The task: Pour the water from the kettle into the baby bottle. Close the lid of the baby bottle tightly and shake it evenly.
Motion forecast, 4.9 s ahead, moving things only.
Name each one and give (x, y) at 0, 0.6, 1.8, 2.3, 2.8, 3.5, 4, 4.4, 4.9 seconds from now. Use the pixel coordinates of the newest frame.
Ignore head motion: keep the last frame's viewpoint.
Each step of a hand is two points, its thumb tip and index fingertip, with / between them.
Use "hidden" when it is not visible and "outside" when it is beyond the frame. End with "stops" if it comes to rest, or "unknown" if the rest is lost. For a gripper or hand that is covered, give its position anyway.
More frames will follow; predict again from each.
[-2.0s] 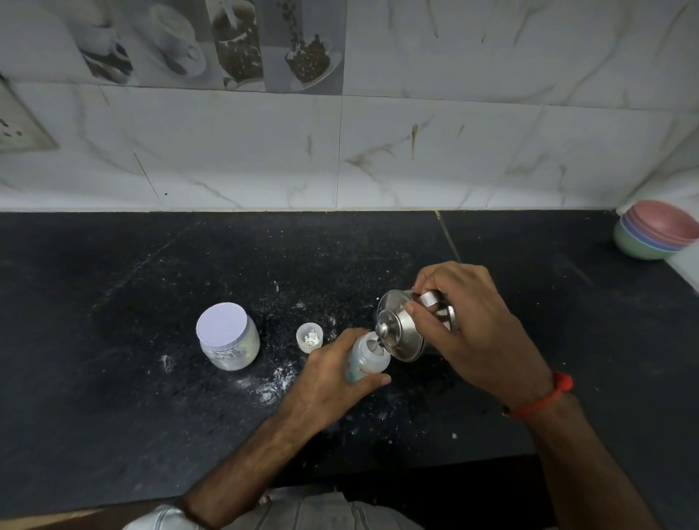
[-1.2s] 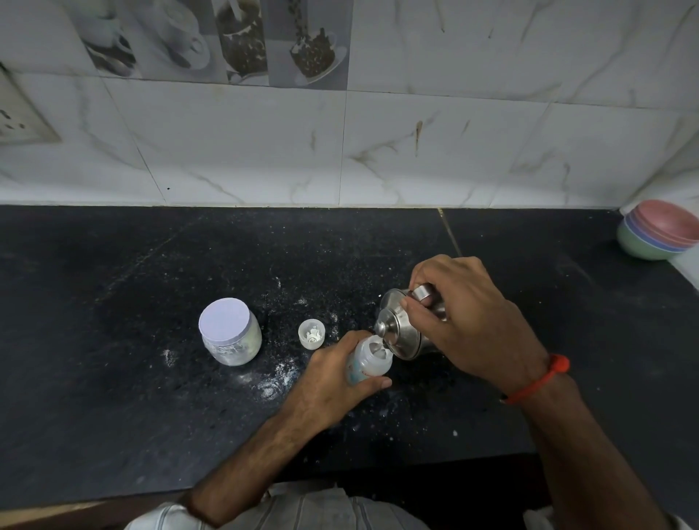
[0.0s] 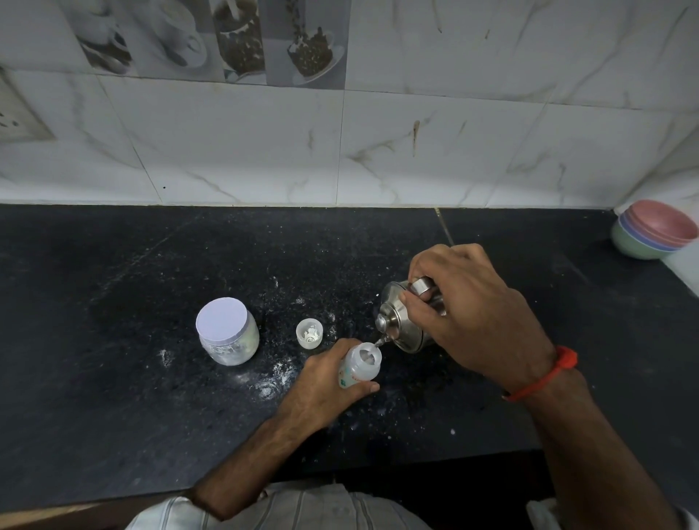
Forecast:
small steel and glass kettle: (407, 317) (410, 312) (419, 313) (418, 320) (411, 337) (395, 346) stops
clear baby bottle: (359, 365) (358, 368) (361, 371) (364, 366) (356, 363) (302, 338) (289, 334) (296, 335) (327, 345)
teal bottle lid with nipple: hidden hidden (308, 383) (308, 383) (308, 383) (308, 383) (308, 388) (341, 311) (338, 323)
left hand: (377, 384)/(363, 344) (374, 388)/(361, 347) (377, 392)/(366, 351) (382, 386)/(368, 345) (378, 384)/(364, 344) (322, 351)/(304, 316) (312, 347)/(292, 313) (318, 350)/(301, 314) (354, 361)/(342, 317)
right hand: (404, 294)/(414, 291) (409, 288)/(418, 287) (418, 290)/(426, 285) (421, 297)/(430, 298) (427, 312)/(427, 315) (424, 341)/(431, 337) (310, 402)/(305, 365) (341, 334)/(344, 296) (349, 343)/(340, 309)

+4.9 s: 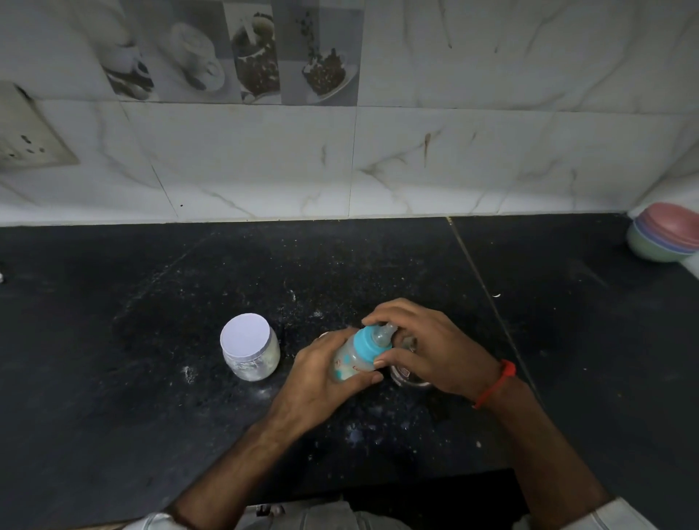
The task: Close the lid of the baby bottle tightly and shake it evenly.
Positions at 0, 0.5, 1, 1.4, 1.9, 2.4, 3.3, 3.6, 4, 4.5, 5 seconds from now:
clear baby bottle: (352, 360) (358, 351) (358, 351) (365, 378) (359, 346) (379, 348) (454, 312) (453, 319) (452, 312) (437, 319) (449, 294)
teal bottle lid with nipple: (372, 341) (375, 329) (376, 329) (386, 342) (386, 323) (407, 325) (527, 282) (535, 287) (547, 287) (502, 288) (544, 282)
left hand: (380, 375)/(365, 331) (384, 366)/(370, 319) (383, 365)/(371, 319) (387, 381)/(386, 342) (387, 360)/(384, 315) (398, 364)/(397, 320) (397, 322)/(391, 273) (387, 308)/(381, 265) (381, 302)/(370, 257) (372, 305)/(364, 262) (365, 302)/(361, 262)
right hand: (375, 358)/(364, 323) (415, 301)/(393, 283) (385, 342)/(393, 290) (384, 359)/(378, 309) (363, 338)/(376, 302) (379, 328)/(382, 306) (445, 306)/(501, 255) (444, 305)/(489, 255) (443, 300)/(509, 247) (432, 303)/(482, 251) (445, 294)/(519, 254)

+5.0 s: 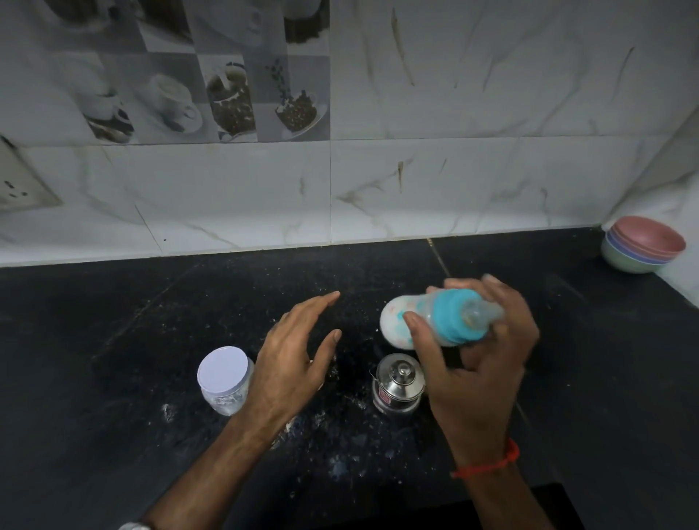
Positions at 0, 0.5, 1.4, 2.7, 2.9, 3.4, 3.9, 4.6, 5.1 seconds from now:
clear baby bottle: (408, 321) (395, 347) (412, 292) (371, 287) (383, 263) (362, 287) (369, 275) (383, 276) (376, 306)
teal bottle lid with nipple: (461, 316) (422, 318) (450, 265) (390, 255) (429, 256) (401, 258) (411, 247) (429, 258) (393, 273)
left hand: (337, 331)/(332, 291) (336, 328)/(332, 288) (345, 309)/(340, 270) (325, 291)/(323, 257) (326, 292)/(324, 258) (372, 325)/(357, 263) (363, 316)/(347, 251) (330, 296)/(321, 259) (326, 295)/(320, 260)
right hand: (406, 322)/(469, 280) (385, 327)/(425, 278) (414, 276)/(469, 225) (362, 263)/(395, 219) (381, 262)/(427, 225) (364, 268)/(408, 223) (366, 277)/(428, 202) (379, 276)/(441, 228) (363, 289)/(399, 235)

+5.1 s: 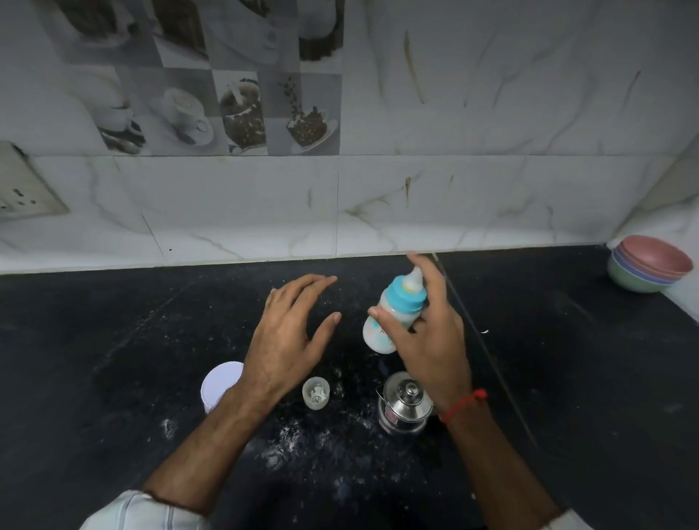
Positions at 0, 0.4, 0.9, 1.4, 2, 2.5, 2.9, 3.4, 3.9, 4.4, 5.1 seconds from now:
clear baby bottle: (388, 327) (386, 313) (386, 327) (397, 304) (388, 313) (382, 341) (360, 334) (395, 285) (377, 334) (364, 313) (360, 309)
teal bottle lid with nipple: (406, 293) (420, 286) (406, 294) (445, 285) (431, 291) (406, 311) (395, 300) (456, 273) (396, 304) (400, 277) (395, 270)
left hand: (336, 313)/(330, 277) (334, 314)/(331, 279) (332, 316)/(329, 283) (330, 317)/(329, 285) (330, 320)/(329, 288) (336, 320)/(335, 291) (339, 302)/(361, 299) (309, 278)/(329, 279) (313, 296)/(323, 281) (334, 298)/(373, 325) (338, 298)/(367, 296)
right hand: (374, 308)/(413, 255) (382, 301)/(433, 249) (376, 307)/(416, 255) (400, 301)/(461, 254) (396, 306)/(453, 257) (376, 323)/(407, 279) (369, 316)/(406, 263) (388, 298)/(485, 236) (362, 323)/(398, 267) (398, 285)/(420, 239) (396, 284)/(416, 226)

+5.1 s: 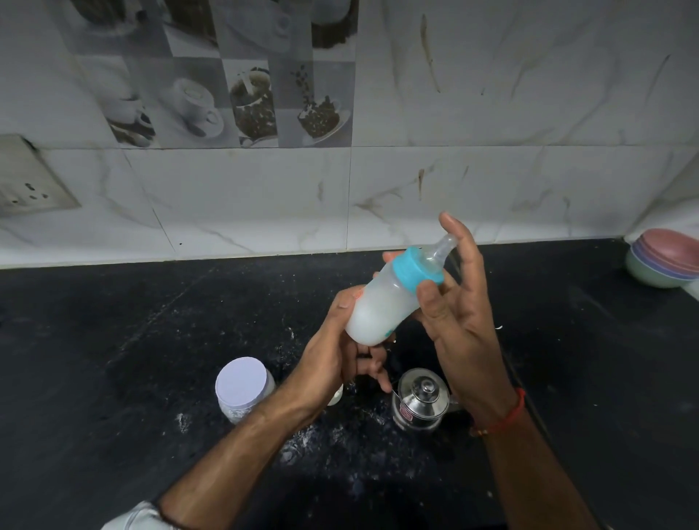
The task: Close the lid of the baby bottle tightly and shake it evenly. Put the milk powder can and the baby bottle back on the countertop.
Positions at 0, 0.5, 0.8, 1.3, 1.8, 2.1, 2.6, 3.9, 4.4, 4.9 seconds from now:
clear baby bottle: (381, 307) (401, 311) (392, 318) (401, 331) (430, 304) (390, 346) (377, 340) (369, 356) stops
teal bottle lid with nipple: (421, 268) (442, 270) (436, 280) (433, 308) (489, 313) (432, 321) (396, 313) (371, 335) stops
milk powder jar with lavender lid: (245, 388) (245, 388) (245, 388) (245, 388) (245, 388) (245, 388) (245, 388) (252, 382) (272, 425) (278, 418)
left hand: (357, 295)/(385, 292) (372, 301)/(398, 289) (358, 294)/(395, 312) (323, 293)/(317, 265) (339, 314)/(342, 285) (334, 314)/(342, 286) (297, 328)/(300, 302) (284, 412)/(258, 352) (292, 444)/(314, 381) (295, 445)/(315, 367)
right hand: (420, 282)/(441, 220) (449, 277)/(469, 225) (401, 312)/(462, 228) (394, 328)/(454, 262) (415, 313)/(483, 270) (405, 330)/(451, 288) (372, 330)/(409, 282) (255, 393)/(249, 339) (288, 413)/(272, 374) (287, 419)/(281, 350)

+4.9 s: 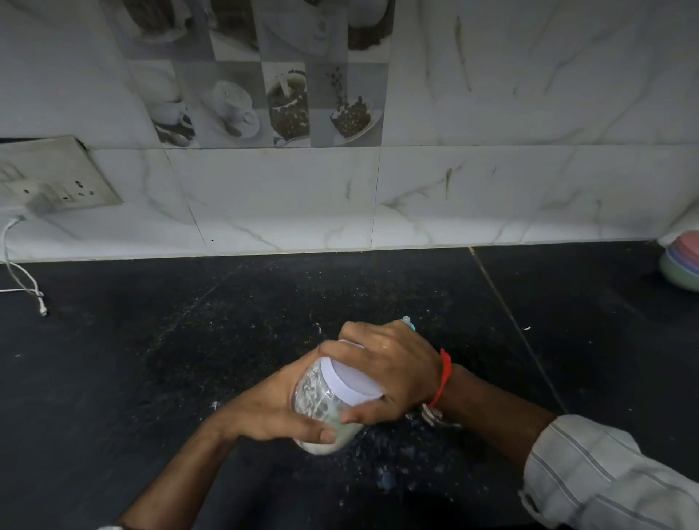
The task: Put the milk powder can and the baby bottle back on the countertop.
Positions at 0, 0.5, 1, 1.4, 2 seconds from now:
small steel and glass kettle: (436, 415) (436, 415) (436, 415) (448, 402) (444, 344)
milk powder jar with lavender lid: (333, 399) (334, 366) (312, 314) (332, 334) (337, 330)
left hand: (334, 432)/(352, 358) (356, 406)/(346, 335) (336, 336)/(291, 296) (348, 357)/(310, 321) (352, 354)/(312, 320)
right hand: (332, 404)/(323, 340) (328, 359)/(328, 323) (403, 372)/(421, 319) (435, 407)/(440, 352) (437, 354)/(439, 312)

